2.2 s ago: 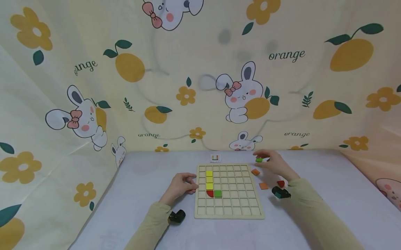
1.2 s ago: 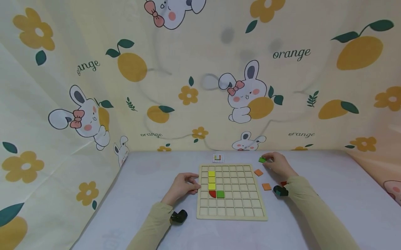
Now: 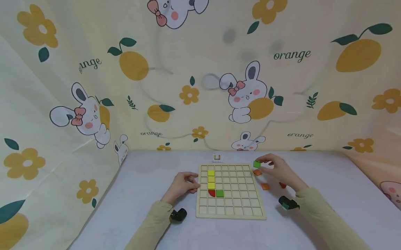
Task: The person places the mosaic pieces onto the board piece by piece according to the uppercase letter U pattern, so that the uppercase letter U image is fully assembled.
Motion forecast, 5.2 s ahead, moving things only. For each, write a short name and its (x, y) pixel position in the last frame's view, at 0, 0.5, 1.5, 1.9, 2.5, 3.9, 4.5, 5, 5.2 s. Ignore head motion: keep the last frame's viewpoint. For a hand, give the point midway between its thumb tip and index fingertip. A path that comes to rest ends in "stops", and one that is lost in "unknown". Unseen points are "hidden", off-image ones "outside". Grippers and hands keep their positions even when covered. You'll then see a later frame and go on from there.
green square tile: (257, 165) (238, 180) (229, 193) stops
red quarter-circle tile: (283, 185) (283, 185) (283, 185) (283, 185) hidden (283, 184) (283, 184) (276, 181) (266, 181)
right hand: (260, 165) (242, 180) (232, 193) (231, 193) (257, 181) (287, 186) (287, 186) (279, 182) (270, 182)

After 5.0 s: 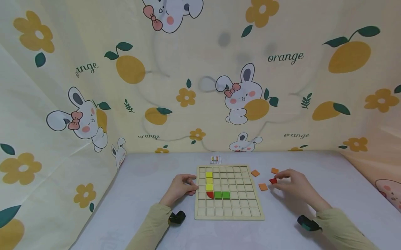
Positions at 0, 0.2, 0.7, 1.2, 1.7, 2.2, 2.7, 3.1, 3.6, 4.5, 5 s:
red quarter-circle tile: (273, 181) (264, 182) (240, 190) (234, 194) stops
right hand: (276, 182) (267, 182) (244, 190) (237, 195) (237, 195) (237, 194) (237, 194) (237, 194) (250, 183) (267, 186) (267, 186)

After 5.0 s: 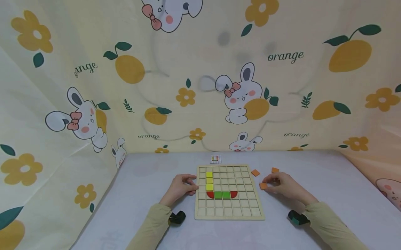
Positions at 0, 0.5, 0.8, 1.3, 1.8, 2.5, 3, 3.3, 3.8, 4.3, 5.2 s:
orange square tile: (264, 186) (249, 182) (238, 185) (233, 187) stops
orange square tile: (255, 173) (255, 173) (255, 173) (255, 173) (255, 173) (255, 173) (256, 173) (255, 173) (255, 173) (255, 168) (235, 176)
right hand: (267, 185) (252, 181) (242, 185) (238, 186) (237, 186) (251, 171) (259, 171) (259, 172) (260, 172) (260, 167) (239, 175)

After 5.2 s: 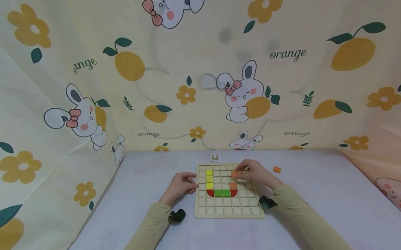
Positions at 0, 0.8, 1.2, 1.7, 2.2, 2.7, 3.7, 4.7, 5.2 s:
orange square tile: (277, 169) (277, 169) (277, 169) (277, 169) (277, 169) (277, 169) (276, 170) (244, 169) (234, 171)
right hand: (240, 174) (236, 178) (236, 177) (237, 177) (250, 169) (271, 167) (280, 170) (246, 169) (236, 171)

